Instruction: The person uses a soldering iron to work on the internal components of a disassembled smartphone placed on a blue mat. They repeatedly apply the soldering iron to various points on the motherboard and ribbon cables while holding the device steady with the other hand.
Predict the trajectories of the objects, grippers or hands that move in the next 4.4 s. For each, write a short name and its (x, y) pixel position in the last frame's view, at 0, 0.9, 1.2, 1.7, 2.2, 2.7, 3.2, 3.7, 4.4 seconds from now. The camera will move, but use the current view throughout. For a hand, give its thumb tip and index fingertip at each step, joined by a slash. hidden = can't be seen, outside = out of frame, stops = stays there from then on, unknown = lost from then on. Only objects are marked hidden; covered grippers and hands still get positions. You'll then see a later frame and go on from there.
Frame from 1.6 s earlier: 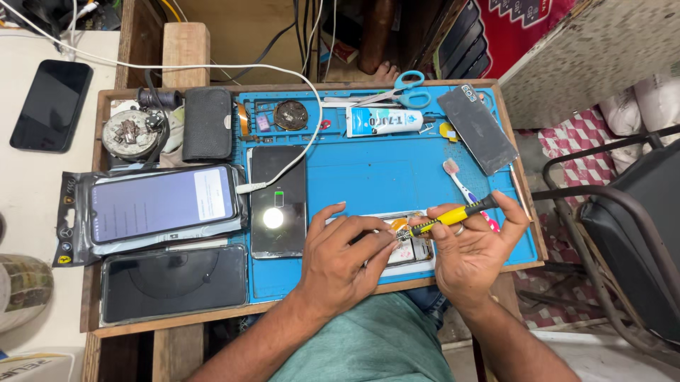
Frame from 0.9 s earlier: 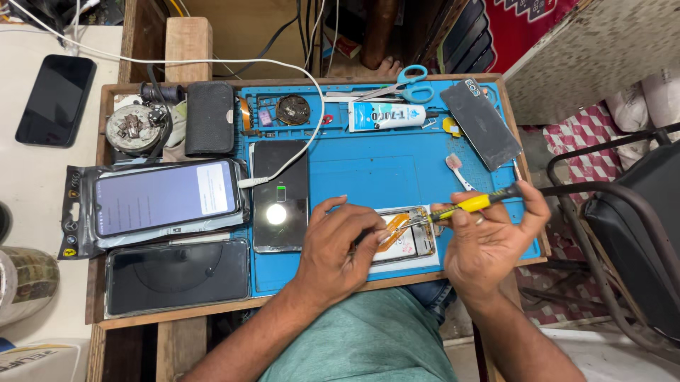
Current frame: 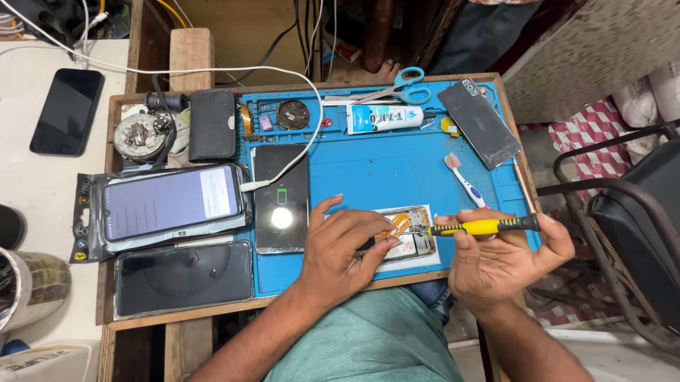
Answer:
yellow and black screwdriver: (481, 227) (472, 228) (471, 222) (510, 230) (484, 233) (471, 226) (469, 220) (469, 224) (473, 248)
left hand: (393, 243)/(389, 233) (396, 240)/(393, 232) (398, 240)/(394, 233) (370, 286)/(370, 222) (351, 287)/(340, 225) (348, 281)/(340, 228) (348, 282)/(332, 226) (348, 282)/(333, 225) (339, 282)/(330, 236)
right hand: (461, 228)/(530, 222) (453, 215)/(494, 204) (453, 218)/(515, 208) (490, 234)/(565, 222) (469, 236)/(523, 230) (452, 244)/(502, 222) (449, 241)/(499, 212) (449, 239)/(499, 216) (455, 256)/(504, 244)

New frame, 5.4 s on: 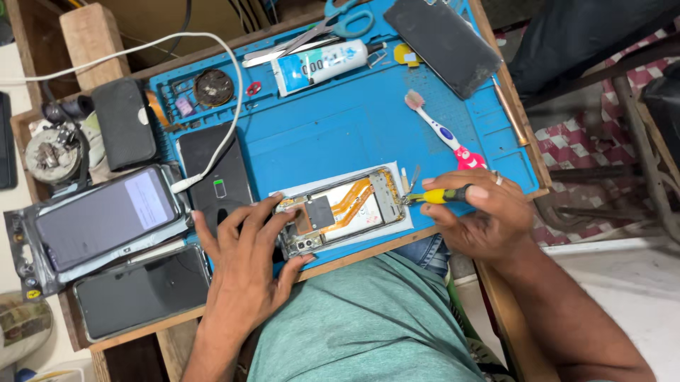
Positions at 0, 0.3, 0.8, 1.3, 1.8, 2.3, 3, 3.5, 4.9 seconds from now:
yellow and black screwdriver: (436, 196) (461, 187) (488, 166) (482, 167) (469, 172) (435, 235) (440, 221) (481, 163) (471, 180)
left hand: (310, 258)/(288, 212) (314, 263)/(287, 216) (314, 268)/(294, 225) (314, 266)/(293, 222) (315, 261)/(298, 219) (316, 259)/(298, 212) (320, 259)/(299, 211) (207, 178)/(169, 149) outside
right hand: (423, 207)/(471, 182) (454, 191)/(512, 170) (484, 173)/(544, 140) (479, 175)/(534, 140) (458, 183)/(465, 142) (411, 228)/(402, 208) (417, 223)/(415, 205) (445, 165)/(448, 146) (438, 182)/(445, 163)

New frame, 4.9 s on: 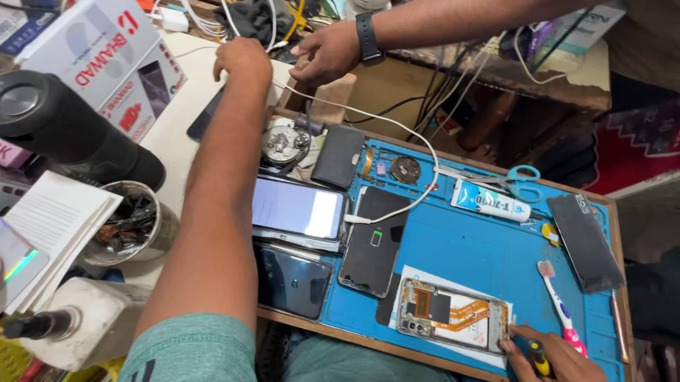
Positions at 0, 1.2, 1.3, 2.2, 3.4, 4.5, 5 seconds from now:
yellow and black screwdriver: (539, 359) (508, 333) (504, 325) (522, 326) (614, 381) (572, 354) (563, 352)
black smartphone: (207, 117) (225, 117) (223, 118) outside hidden hidden hidden
left hand: (255, 63)/(246, 56) (241, 124)/(196, 95) (242, 122)/(197, 95) outside (444, 351)/(460, 285) (422, 346)/(433, 280) (421, 348)/(432, 279)
right hand: (505, 340)/(518, 328) (484, 325)/(494, 311) (480, 321)/(488, 308) (493, 314)/(504, 306) (591, 356)/(654, 346) (550, 345)/(616, 362) (539, 345)/(604, 360)

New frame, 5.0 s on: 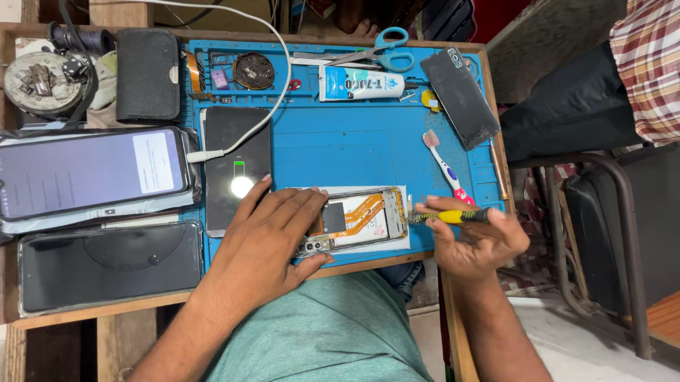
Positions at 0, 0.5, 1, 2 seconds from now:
yellow and black screwdriver: (452, 216) (442, 209) (443, 208) (493, 170)
right hand: (432, 217)/(484, 212) (439, 218)/(484, 203) (448, 209)/(491, 195) (490, 168)/(523, 146)

